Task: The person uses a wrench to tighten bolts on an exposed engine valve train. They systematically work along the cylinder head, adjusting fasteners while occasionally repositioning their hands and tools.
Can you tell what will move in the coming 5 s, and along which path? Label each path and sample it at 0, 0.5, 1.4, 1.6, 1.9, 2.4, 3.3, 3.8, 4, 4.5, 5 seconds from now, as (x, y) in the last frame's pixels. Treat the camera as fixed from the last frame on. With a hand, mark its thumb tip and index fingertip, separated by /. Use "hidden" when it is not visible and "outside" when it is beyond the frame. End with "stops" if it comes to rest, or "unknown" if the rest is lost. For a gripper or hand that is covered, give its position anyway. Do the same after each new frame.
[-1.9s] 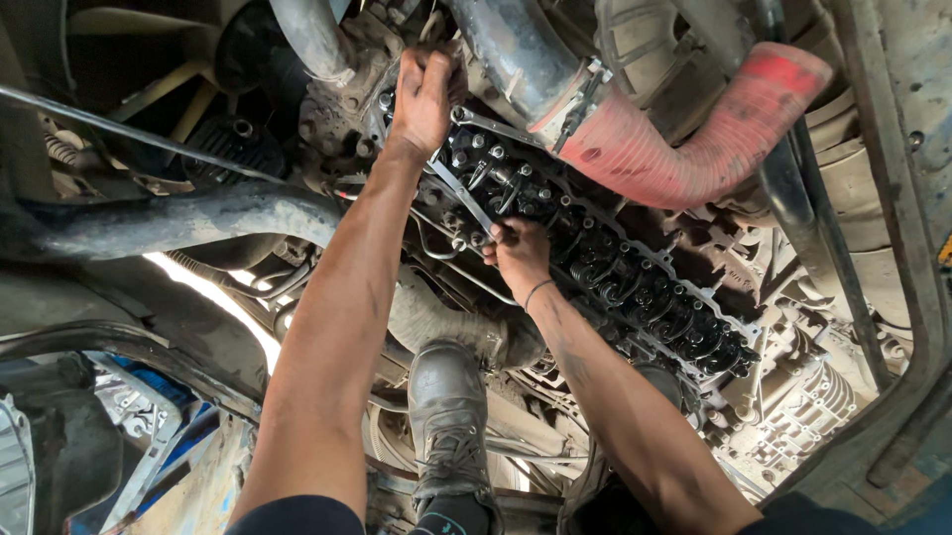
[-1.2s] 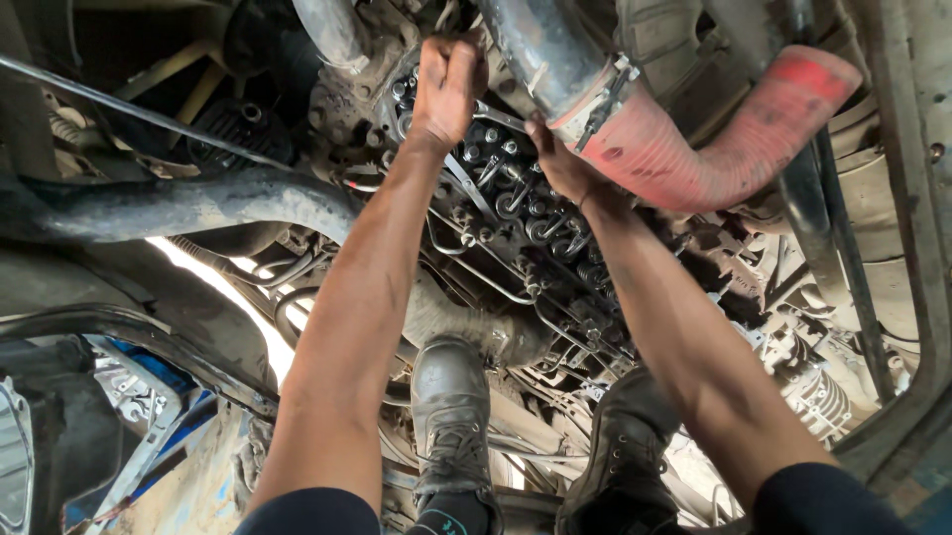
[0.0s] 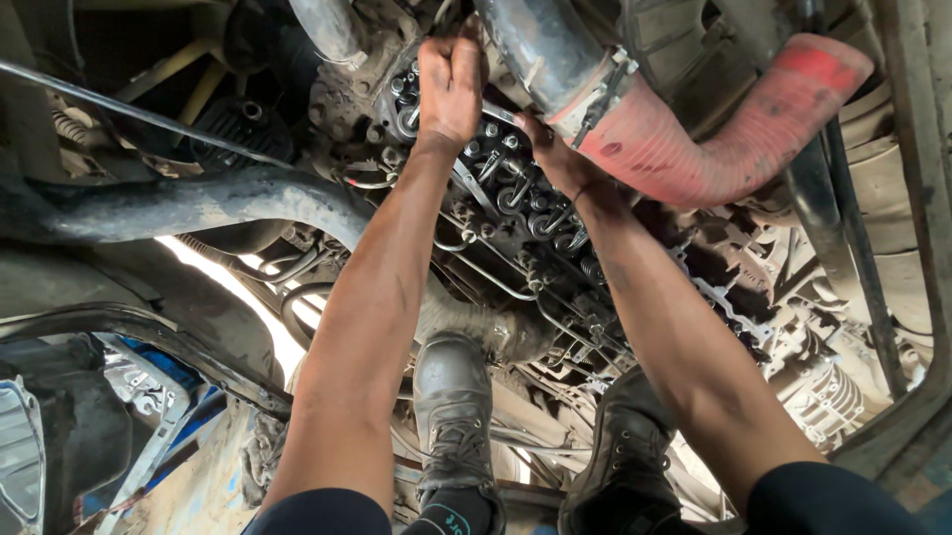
silver ring wrench: (506, 116) (502, 118) (520, 103) (521, 99) (527, 100) (531, 106) (530, 128) (533, 119) (511, 122) (521, 135) (336, 203)
green-handled screwdriver: hidden hidden hidden hidden hidden hidden hidden (393, 165) (383, 170) (397, 168) (313, 185)
left hand: (466, 35)/(466, 51) (461, 18)/(469, 68) (475, 22)/(480, 68) (474, 24)/(480, 61) (476, 13)/(482, 55) (604, 146)/(589, 123) (606, 150)/(585, 139) (406, 147)/(398, 147) (394, 151)/(393, 158) (419, 152)/(417, 153) (325, 152)/(362, 177)
right hand: (519, 121)/(532, 100) (521, 128)/(534, 138) (556, 104)/(569, 108) (554, 107)/(566, 108) (561, 122)/(571, 118) (569, 133)/(579, 123) (558, 163)/(564, 141) (551, 144)/(549, 169) (536, 145)/(535, 170) (532, 151)/(534, 184) (509, 73)/(497, 68)

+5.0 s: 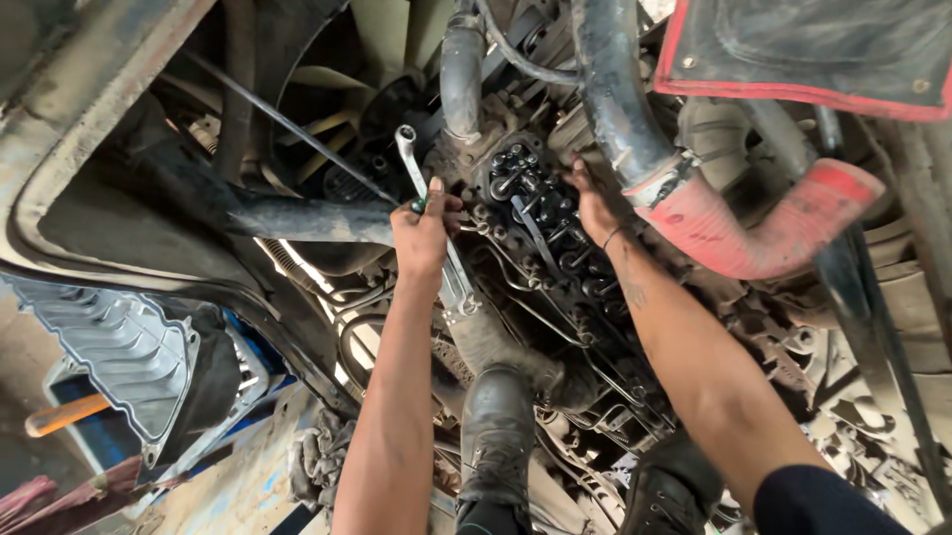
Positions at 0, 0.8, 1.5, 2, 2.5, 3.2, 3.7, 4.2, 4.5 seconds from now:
silver ring wrench: (436, 220) (418, 231) (416, 225) (416, 227) (421, 232) (449, 204) (485, 251) (473, 210) (460, 266)
green-handled screwdriver: (421, 205) (405, 218) (397, 215) (398, 217) (415, 231) (445, 215) (469, 242) (467, 217) (446, 289)
left hand: (438, 183)/(457, 209) (418, 196)/(435, 222) (410, 190)/(431, 215) (410, 190)/(432, 215) (428, 212)/(438, 235) (462, 207)/(461, 234) (480, 219)/(494, 234) (482, 204)/(489, 220) (462, 291)/(444, 281)
right hand: (580, 162)/(570, 159) (572, 181)/(552, 145) (569, 174)/(561, 159) (572, 174)/(560, 160) (569, 169)/(557, 159) (549, 244)/(560, 235) (538, 199)/(531, 200) (545, 198)/(534, 198) (549, 191)/(541, 194)

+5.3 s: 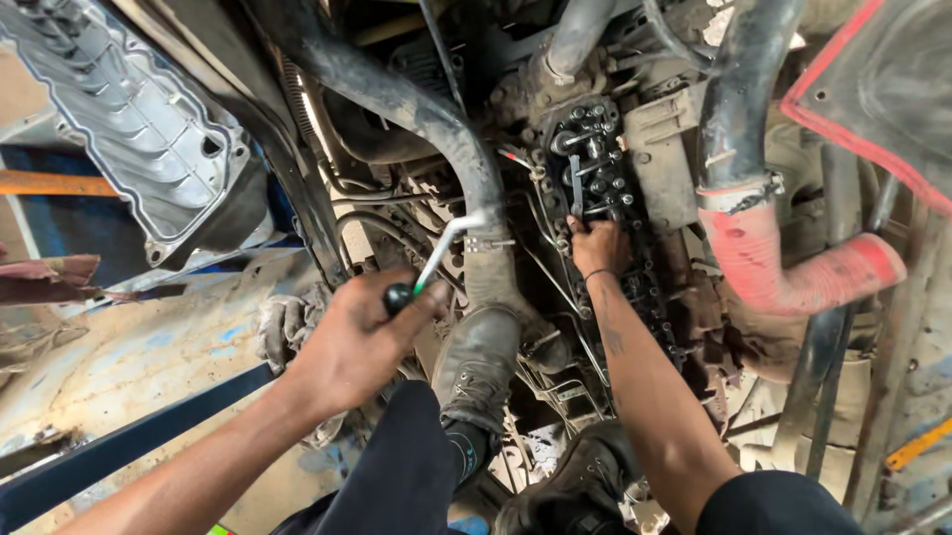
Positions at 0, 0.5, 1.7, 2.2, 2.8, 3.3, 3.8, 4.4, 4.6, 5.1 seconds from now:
silver ring wrench: (416, 290) (402, 275) (399, 260) (391, 259) (388, 256) (381, 250) (379, 242) (371, 243) (371, 232) (496, 191)
green-handled screwdriver: (400, 297) (385, 279) (381, 263) (373, 262) (369, 260) (362, 252) (359, 246) (354, 237) (355, 231) (489, 193)
steel feeler gauge: (576, 190) (576, 199) (578, 198) (580, 212) (580, 201) (582, 206) (586, 214) (608, 208) (613, 199) (545, 211)
left hand: (437, 295)/(428, 330) (425, 267)/(424, 304) (422, 250)/(422, 291) (412, 247)/(415, 290) (409, 248)/(412, 290) (402, 240)/(407, 282) (399, 235)/(402, 273) (392, 227)/(399, 259) (394, 225)/(401, 254) (518, 162)/(509, 201)
right hand: (571, 221)/(585, 232) (574, 234)/(591, 238) (573, 231)/(589, 234) (575, 247)/(590, 253) (574, 233)/(589, 236) (576, 239)/(590, 247) (581, 247)/(597, 254) (595, 248)/(609, 260) (592, 240)/(611, 257) (550, 243)/(532, 220)

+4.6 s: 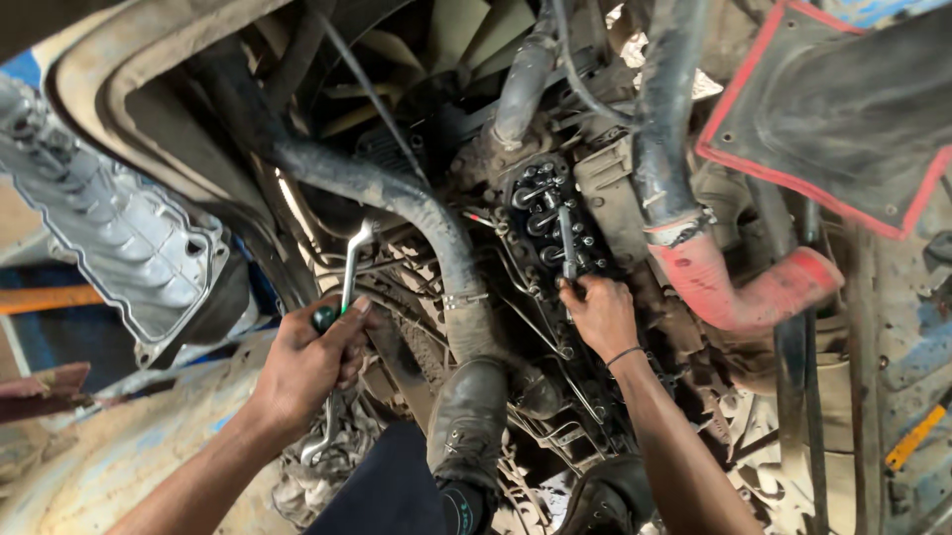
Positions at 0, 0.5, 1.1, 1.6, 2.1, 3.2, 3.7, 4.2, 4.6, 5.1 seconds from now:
silver ring wrench: (344, 315) (458, 257) (804, 345) (907, 380) (887, 386) (931, 421) stops
green-handled screwdriver: (327, 317) (450, 259) (715, 342) (890, 397) (875, 395) (911, 408) stops
steel feeler gauge: (568, 245) (502, 270) hidden hidden (905, 373) (940, 418) stops
left hand: (363, 305)/(374, 330) (472, 229)/(471, 263) (624, 322)/(627, 304) (488, 284)/(489, 288) (525, 280)/(510, 279) (528, 294)/(523, 280) outside/(653, 345) (628, 449)/(625, 353) (557, 483)/(567, 381) outside/(575, 478)
right hand: (557, 284)/(578, 297) (514, 299)/(494, 278) (824, 371)/(836, 359) (911, 416)/(929, 422) (901, 413)/(925, 415) (737, 464)/(718, 427) (493, 265)/(529, 240) (492, 249)/(513, 230) (534, 278)/(571, 288) (533, 286)/(542, 286)

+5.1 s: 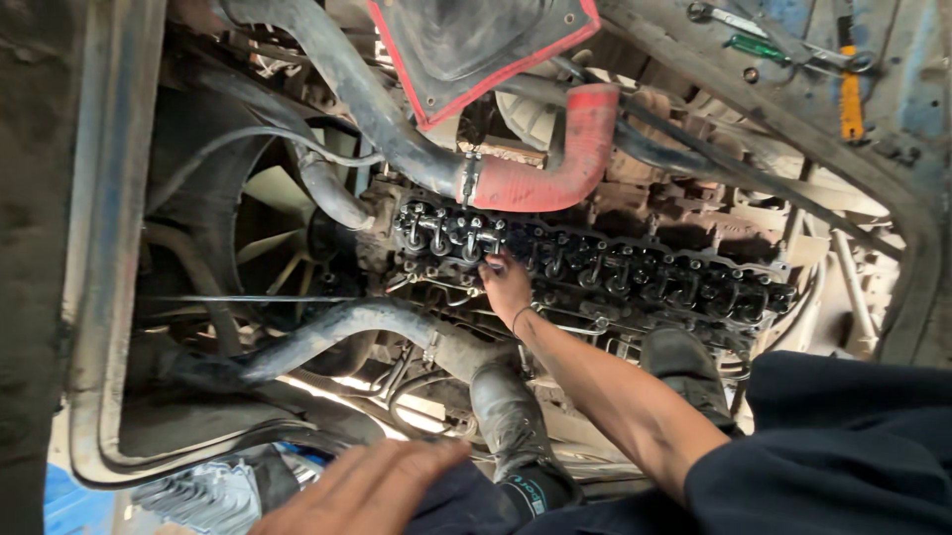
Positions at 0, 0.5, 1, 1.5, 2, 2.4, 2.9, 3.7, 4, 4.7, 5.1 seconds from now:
left hand: (446, 519)/(454, 439) outside/(508, 493) outside/(501, 497) outside/(477, 469) (487, 528)/(501, 458) (494, 534)/(499, 454) (473, 514)/(474, 439) outside/(497, 471) stops
right hand: (480, 265)/(488, 257) (520, 268)/(532, 264) (601, 274)/(622, 271) (645, 274)/(638, 278) (617, 289)/(629, 298) (615, 280)/(638, 283) (612, 281)/(633, 286) (618, 274)/(643, 275) stops

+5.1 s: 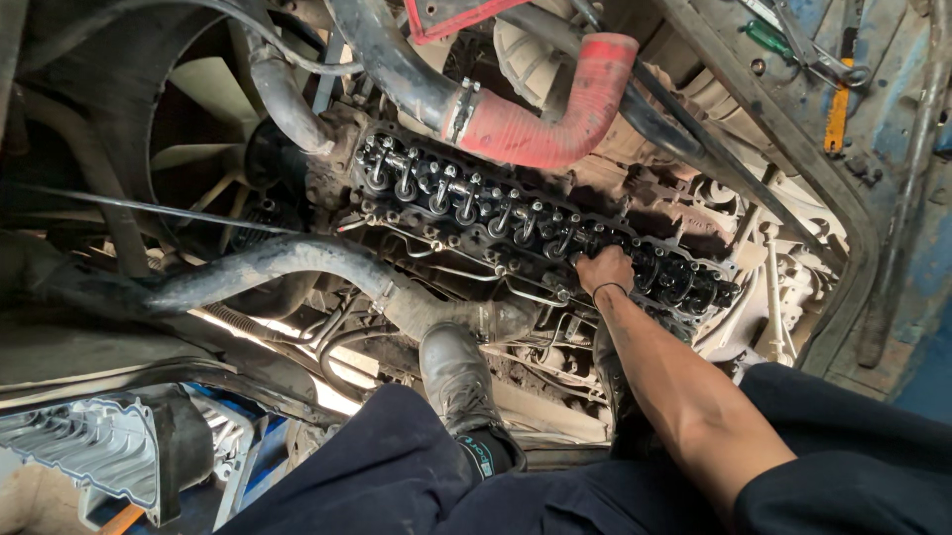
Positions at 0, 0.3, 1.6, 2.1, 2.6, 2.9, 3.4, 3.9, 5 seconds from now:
left hand: (450, 518)/(464, 430) (444, 514)/(460, 424) outside/(513, 484) outside/(506, 486) outside/(519, 514) outside/(517, 510) outside/(534, 490) outside/(530, 494) (561, 242)/(568, 259)
right hand: (580, 259)/(601, 264) (583, 258)/(602, 262) (568, 254)/(596, 267) (574, 260)/(589, 270) (583, 280)/(563, 265) (593, 290)/(565, 269) (587, 289)/(576, 274) (591, 290)/(571, 262) (582, 296)/(586, 286)

